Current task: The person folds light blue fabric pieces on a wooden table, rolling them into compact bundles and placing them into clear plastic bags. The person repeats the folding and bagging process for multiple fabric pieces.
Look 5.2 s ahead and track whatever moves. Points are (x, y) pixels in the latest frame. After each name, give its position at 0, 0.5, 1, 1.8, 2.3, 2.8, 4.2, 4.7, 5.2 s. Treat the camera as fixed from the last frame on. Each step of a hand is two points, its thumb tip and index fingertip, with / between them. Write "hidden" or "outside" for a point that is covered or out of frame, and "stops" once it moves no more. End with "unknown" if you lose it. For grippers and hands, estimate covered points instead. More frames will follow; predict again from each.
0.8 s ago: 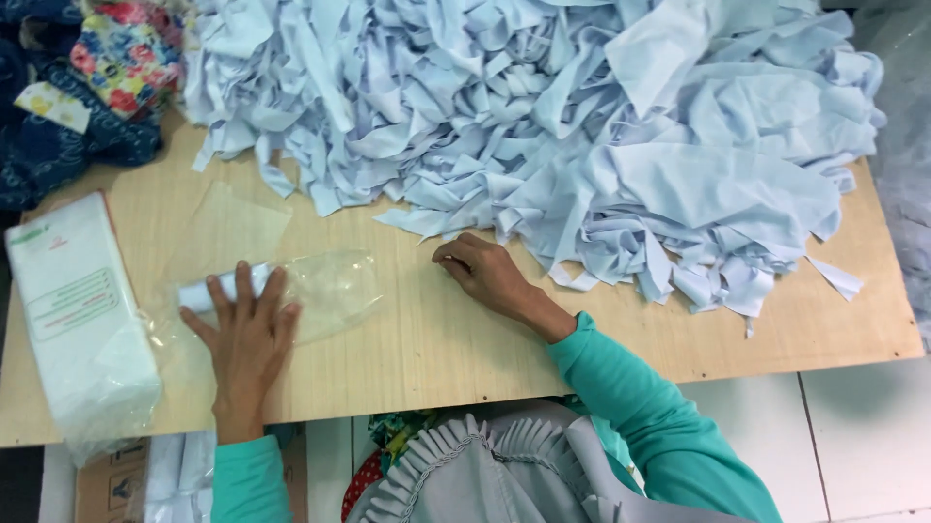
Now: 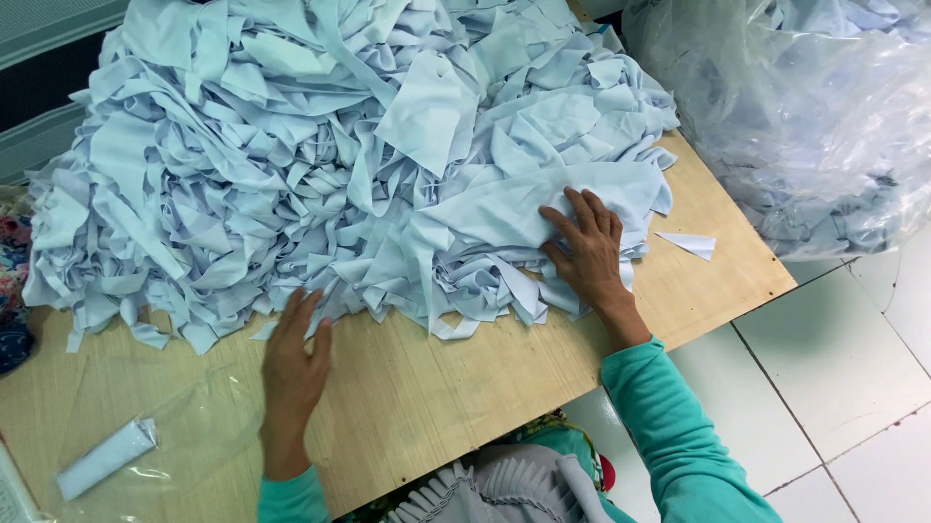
light blue tapered fabric piece: (541, 206) (527, 253) (483, 349) (411, 422) (409, 430) (399, 428) (410, 432) stops
left hand: (326, 324)/(319, 292) (429, 263)/(428, 258) (337, 436)/(339, 431) (242, 492)/(249, 475) outside (256, 505)/(244, 514) (283, 455)/(268, 434) (287, 445)/(273, 430) (288, 443)/(271, 437)
right hand: (545, 246)/(544, 210) (572, 277)/(556, 259) (559, 347)/(533, 345) (519, 422)/(501, 413) (532, 413)/(505, 416) (511, 411)/(478, 408) (431, 380)/(417, 360) (427, 366)/(418, 350) (426, 364)/(422, 349)

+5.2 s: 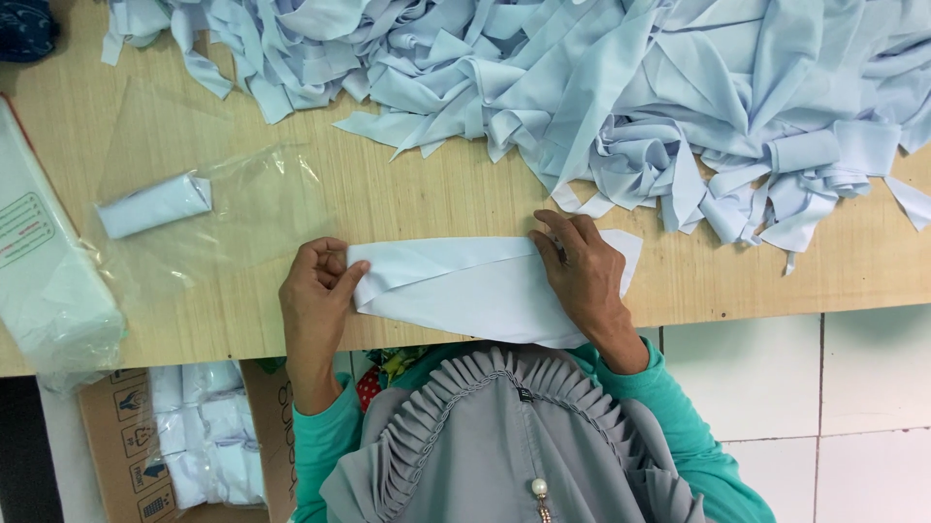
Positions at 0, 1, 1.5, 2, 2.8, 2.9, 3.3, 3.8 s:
light blue tapered fabric piece: (727, 70) (764, 72) (775, 151) (793, 101) (566, 201) (564, 217) (542, 260) (508, 302)
left hand: (364, 262)/(344, 248) (670, 164)/(695, 129) (707, 127)/(727, 104) outside/(700, 35) (279, 227)/(297, 237) (282, 254)/(295, 242) (256, 276)/(259, 264) (270, 322)/(285, 307)
right hand: (538, 232)/(540, 213) (761, 134)/(764, 124) (823, 196)/(820, 187) (922, 126)/(917, 107) (804, 190)/(794, 165) (800, 192)/(787, 169) (775, 256)/(750, 223) (672, 359)/(647, 349)

